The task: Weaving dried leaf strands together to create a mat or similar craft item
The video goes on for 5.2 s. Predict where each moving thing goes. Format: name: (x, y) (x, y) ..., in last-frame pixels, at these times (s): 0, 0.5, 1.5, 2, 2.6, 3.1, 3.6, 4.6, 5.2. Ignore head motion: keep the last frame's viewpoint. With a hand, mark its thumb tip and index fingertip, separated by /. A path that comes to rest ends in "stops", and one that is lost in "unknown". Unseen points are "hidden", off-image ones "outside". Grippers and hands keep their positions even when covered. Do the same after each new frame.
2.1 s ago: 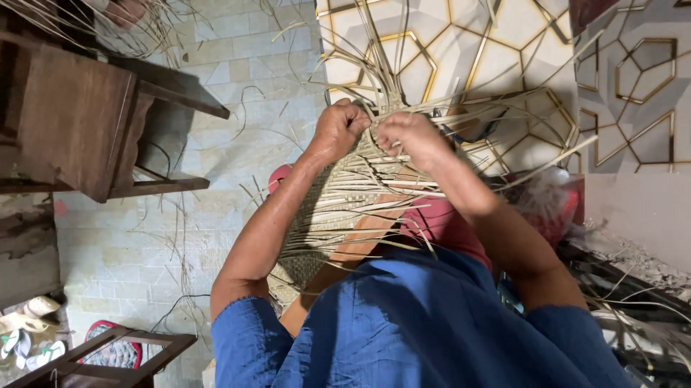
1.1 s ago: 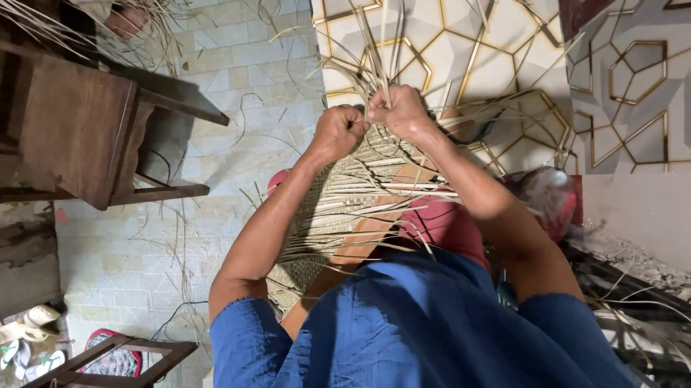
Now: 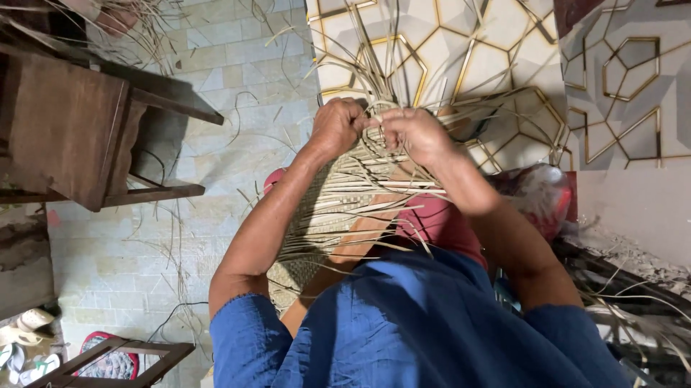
partly woven dried leaf mat: (338, 197) (340, 198) (342, 197) (343, 195) (346, 196) (350, 187) (346, 194) stops
left hand: (373, 124)/(364, 129) (372, 123)/(371, 128) (379, 129)/(373, 129) (379, 120)/(380, 126) (386, 125)/(377, 112) (333, 42)/(326, 48) (384, 114)/(350, 106) (350, 124)/(340, 137) (373, 116)/(365, 110)
right hand: (382, 126)/(375, 121) (377, 106)/(380, 101) (396, 110)/(391, 101) (388, 112)/(389, 110) (361, 170)/(376, 145) (394, 171)/(394, 174) (511, 101)/(531, 30) (393, 99)/(394, 86) (384, 158)/(385, 156)

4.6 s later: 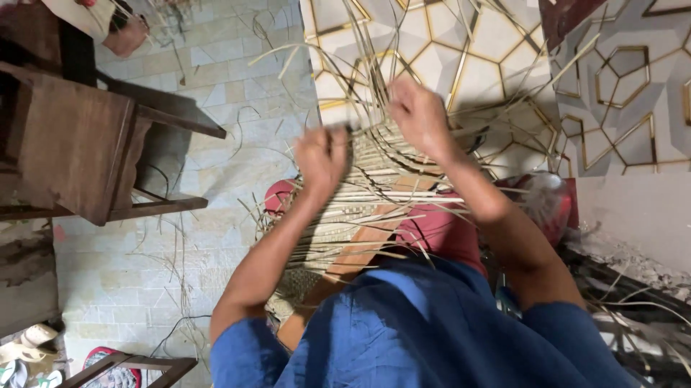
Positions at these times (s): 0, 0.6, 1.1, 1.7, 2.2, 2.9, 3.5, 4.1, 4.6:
partly woven dried leaf mat: (343, 208) (343, 204) (334, 204) (330, 208) (332, 205) (326, 212) (329, 209) (336, 205) (334, 207)
left hand: (348, 131)/(338, 144) (370, 123)/(362, 117) (356, 129)/(358, 129) (355, 135)/(358, 132) (359, 129)/(357, 131) (357, 133)/(353, 128) (361, 134)/(362, 129) (360, 127)/(359, 130) (353, 124)/(355, 130)
right hand: (389, 106)/(389, 94) (382, 164)/(383, 162) (368, 142)/(377, 140) (359, 122)/(356, 122) (377, 86)/(384, 111) (358, 126)/(364, 132) (368, 127)/(370, 125) (482, 65)/(472, 82) (361, 147)/(362, 142)

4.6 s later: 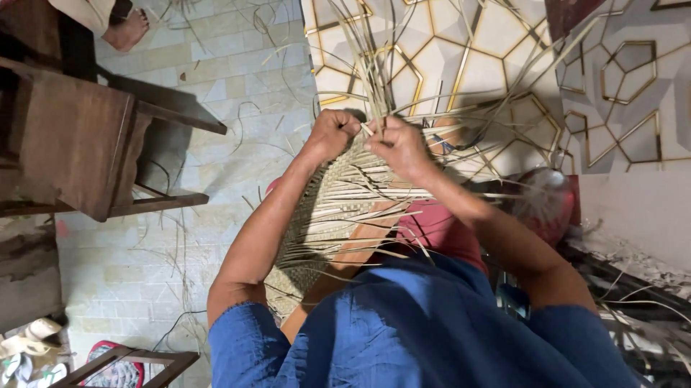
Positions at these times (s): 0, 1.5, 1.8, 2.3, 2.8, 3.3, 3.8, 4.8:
partly woven dried leaf mat: (337, 208) (340, 205) (343, 207) (342, 205) (345, 204) (346, 203) (349, 201) (352, 203)
left hand: (356, 126)/(358, 132) (372, 124)/(366, 134) (375, 127)/(370, 134) (379, 132)/(367, 134) (384, 122)/(377, 128) (382, 124)/(374, 128) (379, 125)/(376, 125) (381, 127)/(379, 120)
right hand: (364, 149)/(365, 144) (371, 139)/(374, 130) (380, 141)/(383, 142) (387, 94)/(387, 85) (377, 138)/(382, 137) (389, 133)/(392, 132) (395, 115)/(394, 106) (380, 167)/(382, 150)

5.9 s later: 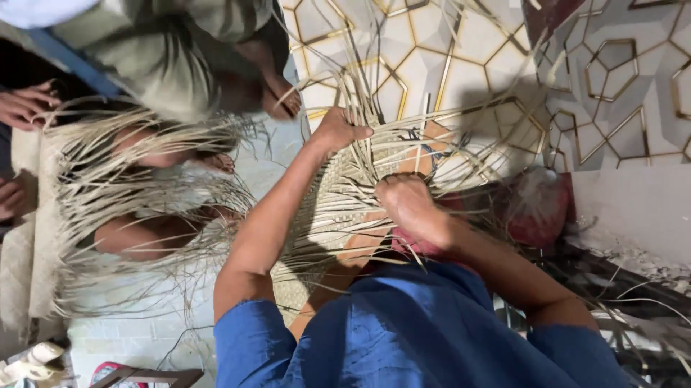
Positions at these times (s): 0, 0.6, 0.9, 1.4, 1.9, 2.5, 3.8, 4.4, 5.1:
left hand: (367, 129)/(360, 124) (370, 129)/(365, 123) (368, 113)/(361, 107) (372, 123)/(368, 117) (372, 128)/(371, 116) (371, 127)/(367, 107) (361, 118)/(352, 114) (367, 127)/(366, 126) (379, 129)/(374, 131)
right hand: (382, 188)/(385, 192) (380, 114)/(378, 104) (380, 117)/(384, 101) (376, 126)/(375, 111) (396, 96)/(393, 92) (383, 105)/(380, 85) (372, 123)/(374, 112) (379, 123)/(382, 115) (384, 124)/(386, 116)

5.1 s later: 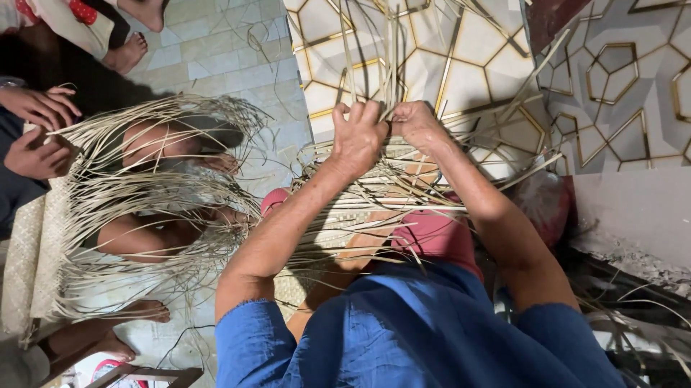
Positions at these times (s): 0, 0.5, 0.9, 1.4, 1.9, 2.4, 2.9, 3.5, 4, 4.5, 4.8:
left hand: (381, 134)/(377, 135) (386, 128)/(386, 131) (289, 145)/(266, 152) (368, 138)/(375, 129) (259, 136)/(274, 118) (362, 139)/(357, 142) (356, 135)/(358, 135) (379, 129)/(379, 132) (384, 130)/(385, 133) (379, 130)/(381, 133) (388, 134)/(384, 136)
right hand: (386, 129)/(388, 120) (381, 129)/(387, 125) (381, 129)/(386, 123) (400, 123)/(391, 116) (390, 127)/(390, 119) (385, 128)/(392, 117) (395, 116)/(391, 107) (386, 123)/(389, 114) (391, 117)/(392, 112) (389, 150)/(389, 146) (386, 166)/(383, 169)

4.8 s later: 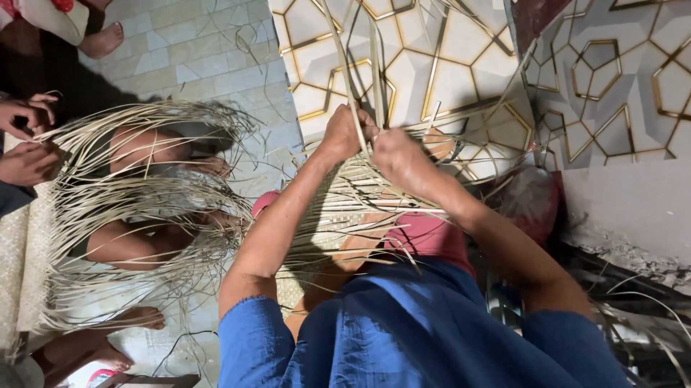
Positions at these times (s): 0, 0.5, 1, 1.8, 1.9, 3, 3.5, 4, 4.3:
left hand: (378, 134)/(373, 136) (377, 141)/(370, 134) (379, 124)/(377, 130) (378, 113)/(373, 121) (376, 122)/(372, 124) (372, 143)/(369, 143) (338, 123)/(339, 119) (373, 98)/(366, 118) (380, 131)/(382, 134)
right hand: (376, 167)/(373, 170) (380, 127)/(382, 122) (378, 134)/(384, 128) (377, 131)/(382, 126) (377, 132)/(381, 126) (378, 128)/(382, 125) stops

